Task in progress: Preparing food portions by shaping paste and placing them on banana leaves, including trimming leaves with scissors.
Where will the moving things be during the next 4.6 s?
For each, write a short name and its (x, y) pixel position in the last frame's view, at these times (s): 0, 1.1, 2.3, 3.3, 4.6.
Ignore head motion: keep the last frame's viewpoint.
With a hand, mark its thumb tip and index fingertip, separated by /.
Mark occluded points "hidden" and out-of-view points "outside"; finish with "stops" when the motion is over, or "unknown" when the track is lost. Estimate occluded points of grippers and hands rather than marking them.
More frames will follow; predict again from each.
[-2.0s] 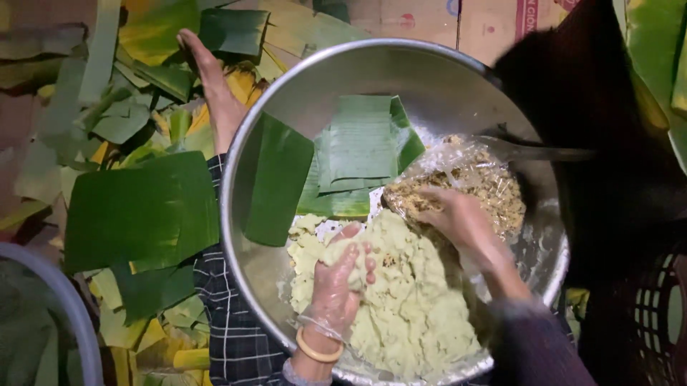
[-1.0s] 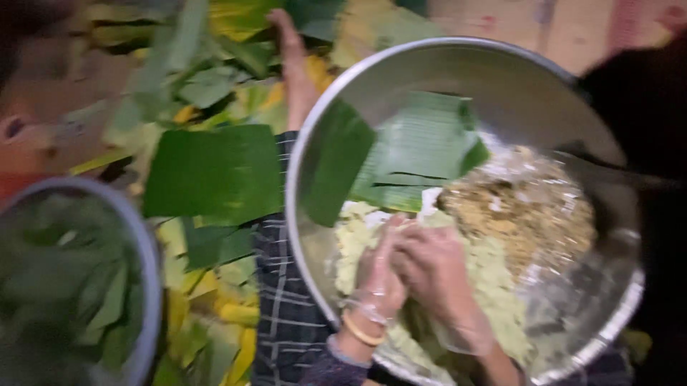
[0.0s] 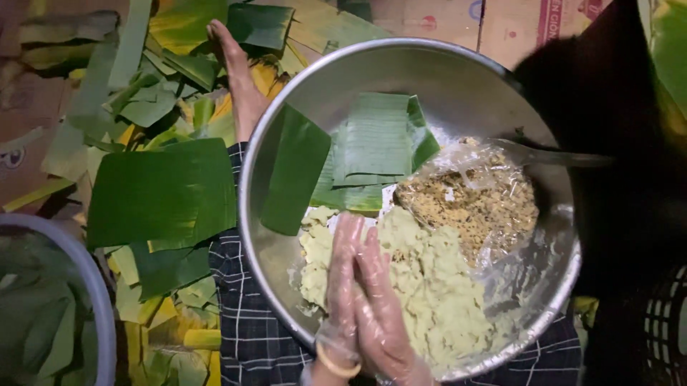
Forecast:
pale green paste portion: hidden (434, 284) (364, 271) hidden hidden
cut banana leaf square: (377, 135) (377, 132) (360, 255) (385, 306) (203, 333)
left hand: (366, 261)/(357, 231) (373, 164)/(379, 160) (352, 260)/(343, 242) (377, 282)/(364, 238) (114, 281)/(138, 280)
right hand: (395, 256)/(395, 222) (449, 281)/(435, 268) (379, 319)/(384, 254) (371, 324)/(368, 287) (330, 268)/(323, 250)

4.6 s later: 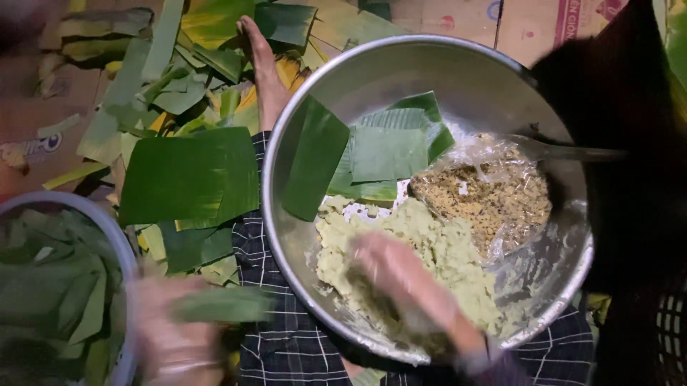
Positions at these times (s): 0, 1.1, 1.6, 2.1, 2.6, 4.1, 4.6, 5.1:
pale green paste portion: hidden hidden (404, 250) (403, 267) (384, 252) (398, 250) (381, 253) (382, 247)
left hand: (142, 251)/(163, 253) (371, 212)/(405, 213) (403, 221)/(415, 217) (413, 237)/(423, 234) (401, 236)/(398, 223) (367, 212)/(381, 195) (359, 223)/(397, 205) (366, 224)/(394, 214)
right hand: (341, 252)/(334, 235) (375, 267)/(370, 226) (417, 246)/(448, 186) (405, 257)/(397, 245) (458, 259)/(448, 241) (403, 241)/(399, 221) (385, 267)/(396, 211) (378, 263)/(381, 225)

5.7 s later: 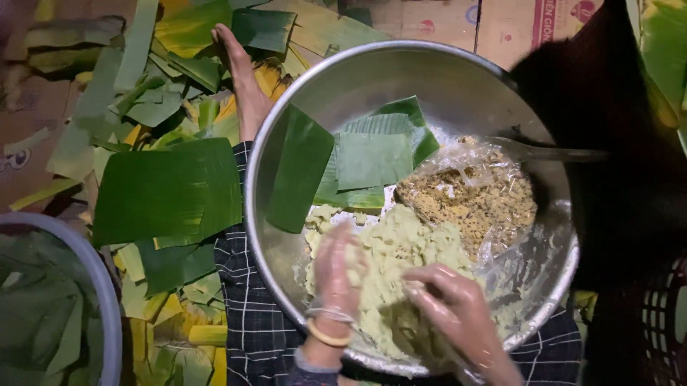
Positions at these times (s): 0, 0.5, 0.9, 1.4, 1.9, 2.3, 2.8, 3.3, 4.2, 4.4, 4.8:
pale green paste portion: (353, 266) (435, 304) (414, 290) (423, 290) (408, 287) (410, 288) (398, 282) (419, 275) (365, 276) (367, 278) (360, 261)
cut banana leaf square: (374, 161) (374, 161) (374, 161) (374, 161) (373, 151) (385, 153) (399, 248) (405, 268) (365, 248) (380, 265) (379, 278)
left hand: (358, 230)/(355, 227) (419, 198)/(421, 160) (383, 160)/(381, 166) (389, 193)/(395, 166) (391, 185)/(390, 165) (383, 167)/(382, 167) (378, 257)/(394, 235) (339, 261)/(376, 252) (341, 240)/(358, 242) (358, 246)/(367, 280) (374, 262)/(387, 252)
right hand: (406, 294)/(398, 283) (440, 280)/(421, 269) (421, 296)/(420, 261) (445, 282)/(419, 260) (421, 288)/(410, 260) (425, 283)/(411, 264) (389, 298)/(401, 249) (413, 286)/(412, 246) (384, 302)/(382, 251) (379, 293)/(400, 252) (373, 291)/(367, 261)

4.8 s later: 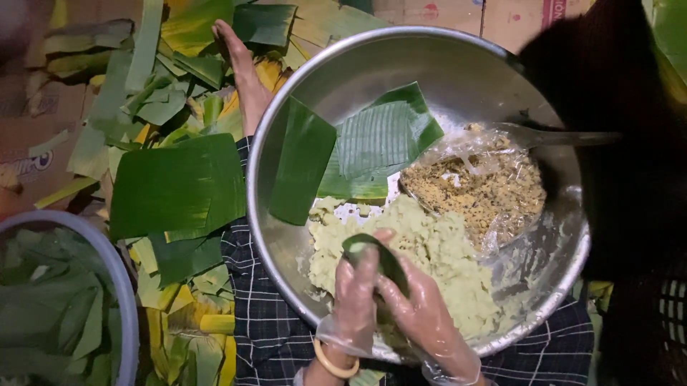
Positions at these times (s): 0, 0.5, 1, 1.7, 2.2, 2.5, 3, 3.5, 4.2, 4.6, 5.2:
pale green paste portion: hidden hidden hidden hidden hidden hidden hidden (377, 258) (375, 266) (378, 273) (368, 264)
cut banana leaf square: (378, 266) (373, 254) (361, 271) (55, 299) hidden hidden hidden hidden hidden hidden hidden
ribbed banana leaf piece: (376, 139) (376, 139) (376, 139) (376, 139) (373, 133) (377, 142) (352, 186) stops
left hand: (371, 250)/(386, 241) (361, 231)/(374, 234) (344, 225)/(366, 247) (15, 294)/(18, 270) (372, 155)/(341, 136) (359, 153)/(345, 142) (391, 242)/(398, 229) (377, 249)/(373, 236) (372, 226)/(390, 244) (392, 243)/(389, 240) (363, 244)/(366, 234)
right hand: (371, 278)/(365, 250) (373, 282)/(375, 252) (361, 285)/(358, 243) (380, 247)/(377, 230) (376, 322)/(394, 330) (399, 353)/(395, 308) (389, 302)/(387, 296) (385, 263)/(382, 264) (383, 262)/(377, 252) (400, 251)/(392, 251) (435, 241)/(428, 227)

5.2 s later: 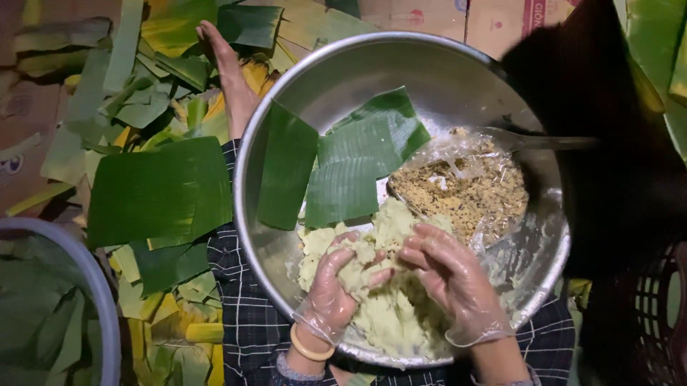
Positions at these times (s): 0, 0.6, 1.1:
pale green paste portion: (357, 268) (370, 277) (334, 258)
left hand: (353, 249)/(355, 238) (396, 276)/(395, 264) (362, 256)/(363, 254)
right hand: (424, 245)/(416, 231) (443, 240)/(419, 224) (452, 242)/(435, 230)

